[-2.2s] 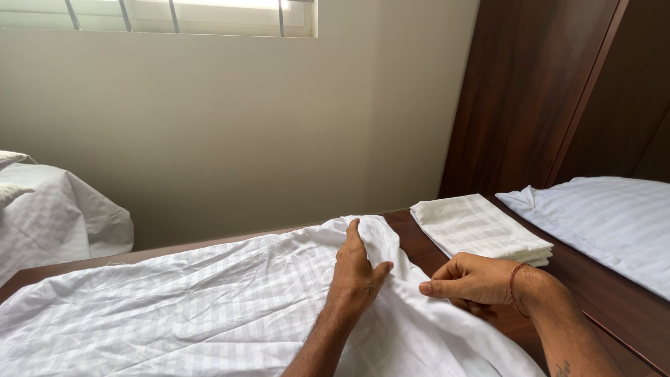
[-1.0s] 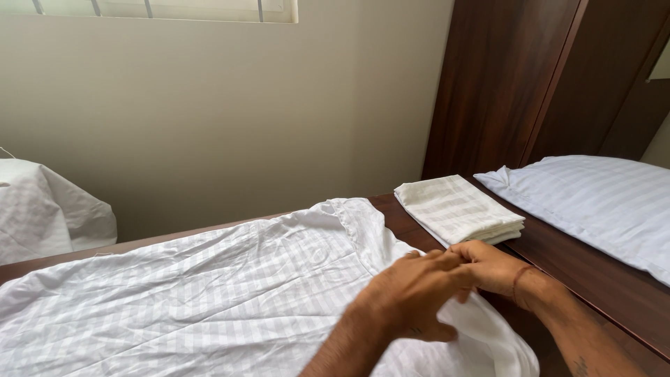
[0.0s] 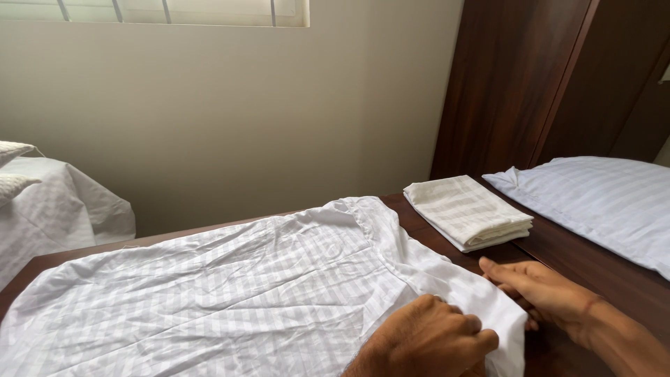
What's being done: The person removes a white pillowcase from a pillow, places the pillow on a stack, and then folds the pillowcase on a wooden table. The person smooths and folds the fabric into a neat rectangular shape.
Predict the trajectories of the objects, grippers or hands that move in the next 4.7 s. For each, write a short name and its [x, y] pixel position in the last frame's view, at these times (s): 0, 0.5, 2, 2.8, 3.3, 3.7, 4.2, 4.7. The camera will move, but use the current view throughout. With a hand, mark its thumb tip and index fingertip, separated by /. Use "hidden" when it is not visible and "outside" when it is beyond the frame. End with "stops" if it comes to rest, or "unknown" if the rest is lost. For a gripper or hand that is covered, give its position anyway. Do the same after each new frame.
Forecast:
white striped pillowcase: [262, 306] [263, 303] [247, 303] [249, 290] [248, 290] [245, 284] stops
left hand: [484, 357]/[469, 346] [504, 367]/[484, 353] [375, 291]/[378, 280] [67, 286]/[31, 279] [65, 288]/[56, 280] [68, 285]/[60, 277] stops
right hand: [484, 261]/[490, 297] [523, 316]/[528, 306] [347, 229]/[353, 212] [350, 222]/[357, 211] [346, 222]/[347, 210] [360, 220]/[351, 215] [361, 221]/[335, 211] [361, 217]/[353, 199]

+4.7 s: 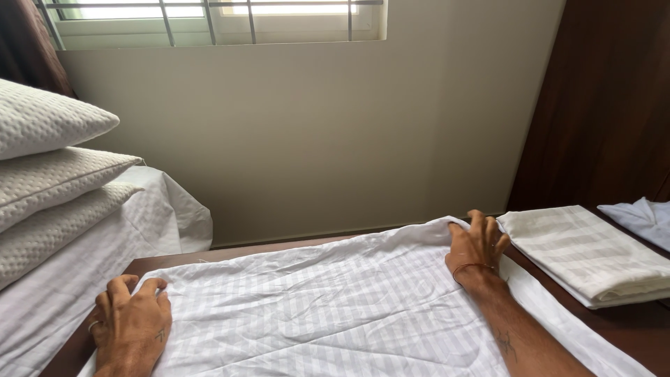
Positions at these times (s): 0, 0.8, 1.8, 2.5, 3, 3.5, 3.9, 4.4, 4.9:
white striped pillowcase: [335, 318] [335, 318] [337, 319] [336, 325] [339, 325] [339, 320] [336, 316] [340, 323] [337, 334]
left hand: [168, 298]/[162, 285] [174, 298]/[163, 285] [214, 291]/[204, 281] [277, 297]/[257, 272] [230, 288]/[213, 271] [305, 283]/[294, 261] [228, 288]/[212, 265] [311, 287]/[300, 272] [210, 309]/[182, 287]
right hand: [464, 251]/[452, 229] [468, 241]/[454, 231] [460, 246]/[440, 227] [368, 268]/[370, 243] [393, 257]/[401, 239] [335, 282]/[329, 256] [406, 251]/[412, 229] [321, 293]/[325, 261] [395, 274]/[414, 244]

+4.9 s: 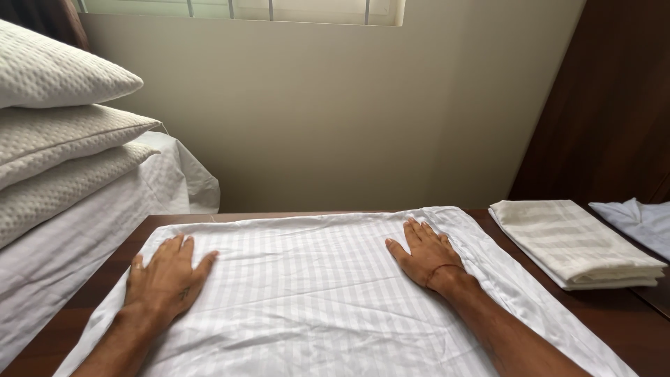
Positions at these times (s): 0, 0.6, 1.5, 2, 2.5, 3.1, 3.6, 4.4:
white striped pillowcase: [330, 293] [341, 314] [328, 336] [336, 345] [323, 357] [335, 339] [338, 322] [336, 316]
left hand: [217, 262]/[192, 241] [324, 305]/[298, 271] outside/[298, 334] outside/[179, 345] outside/[219, 365] [211, 368]/[178, 312] [234, 320]/[211, 283] [374, 315]/[367, 293]
right hand: [387, 244]/[408, 220] [337, 306]/[348, 264] outside/[338, 326] [459, 359]/[465, 313] outside/[402, 343] [443, 335]/[452, 282] [426, 308]/[440, 269] [611, 331]/[598, 323]

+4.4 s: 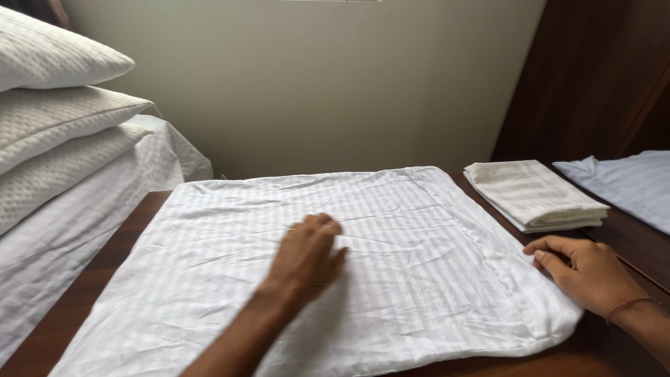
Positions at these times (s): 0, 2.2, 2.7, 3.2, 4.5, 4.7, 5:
white striped pillowcase: [314, 260] [312, 248] [309, 249] [310, 238] [318, 233] stops
right hand: [531, 256]/[524, 253] [425, 214]/[425, 202] [398, 190]/[400, 176] [400, 183]/[401, 171] [342, 190]/[347, 174] [313, 197]/[313, 181] [352, 190]/[358, 173]

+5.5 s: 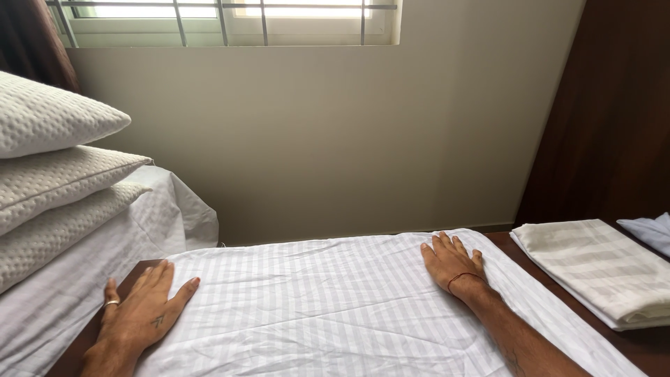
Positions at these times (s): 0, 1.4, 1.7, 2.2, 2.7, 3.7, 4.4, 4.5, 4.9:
white striped pillowcase: [333, 316] [333, 359] [342, 362] [333, 372] outside outside outside stops
left hand: [193, 284]/[167, 267] [195, 369]/[165, 327] [212, 359]/[185, 328] outside/[297, 351] outside outside outside outside outside
right hand: [424, 248]/[435, 235] [462, 306]/[470, 279] [441, 314]/[453, 283] outside/[373, 344] outside/[478, 347] outside outside outside/[414, 372] outside/[465, 362]

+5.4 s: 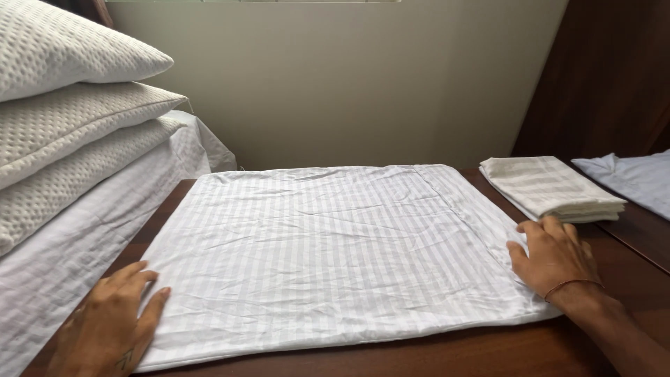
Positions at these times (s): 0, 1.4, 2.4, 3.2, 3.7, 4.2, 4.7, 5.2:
white striped pillowcase: [333, 249] [373, 250] [359, 234] [360, 232] [361, 233] [359, 232] stops
left hand: [167, 294]/[151, 281] [326, 227]/[312, 204] [374, 230]/[370, 247] [371, 239]/[376, 248] [380, 241]/[376, 251] [376, 242]/[374, 236] [388, 242]/[376, 221] [376, 262]/[378, 232]
right hand: [509, 245]/[520, 232] [471, 228]/[487, 205] [394, 222]/[397, 229] [390, 241]/[390, 241] [392, 231]/[387, 241] [399, 237]/[390, 242] [402, 239]/[390, 243] [433, 231]/[396, 203]

